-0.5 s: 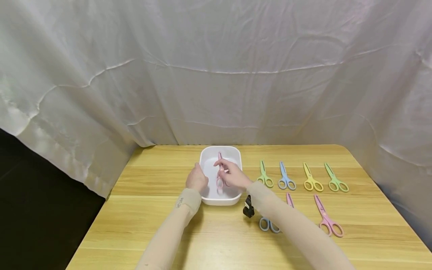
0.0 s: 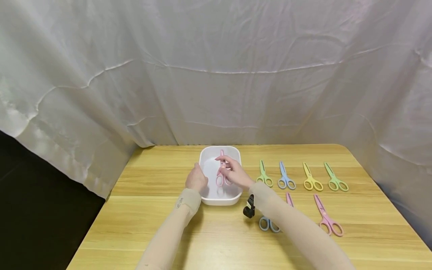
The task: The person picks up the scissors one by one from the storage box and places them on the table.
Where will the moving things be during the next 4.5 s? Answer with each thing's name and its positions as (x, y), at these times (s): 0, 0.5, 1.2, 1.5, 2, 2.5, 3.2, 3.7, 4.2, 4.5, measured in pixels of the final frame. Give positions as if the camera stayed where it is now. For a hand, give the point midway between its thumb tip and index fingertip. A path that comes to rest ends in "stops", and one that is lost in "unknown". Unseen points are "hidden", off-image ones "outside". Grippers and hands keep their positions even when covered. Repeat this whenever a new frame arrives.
pink scissors: (223, 170) (229, 170) (240, 173) (251, 175) (275, 178) (298, 181) (319, 187) (326, 188) (331, 185) (337, 186)
right hand: (219, 165) (226, 163) (238, 164) (249, 168) (273, 170) (297, 176) (320, 180) (328, 177) (330, 177) (335, 177)

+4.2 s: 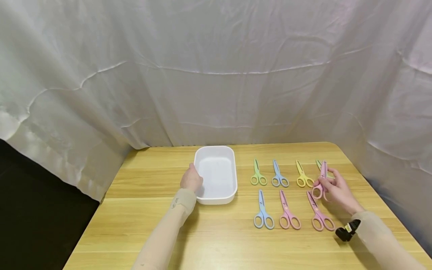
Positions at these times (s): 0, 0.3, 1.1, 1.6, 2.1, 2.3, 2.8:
pink scissors: (323, 181) (328, 182) (341, 192) (341, 199) (342, 203) (342, 203) (343, 207)
right hand: (321, 174) (326, 174) (333, 183) (336, 194) (338, 200) (339, 202) (342, 204)

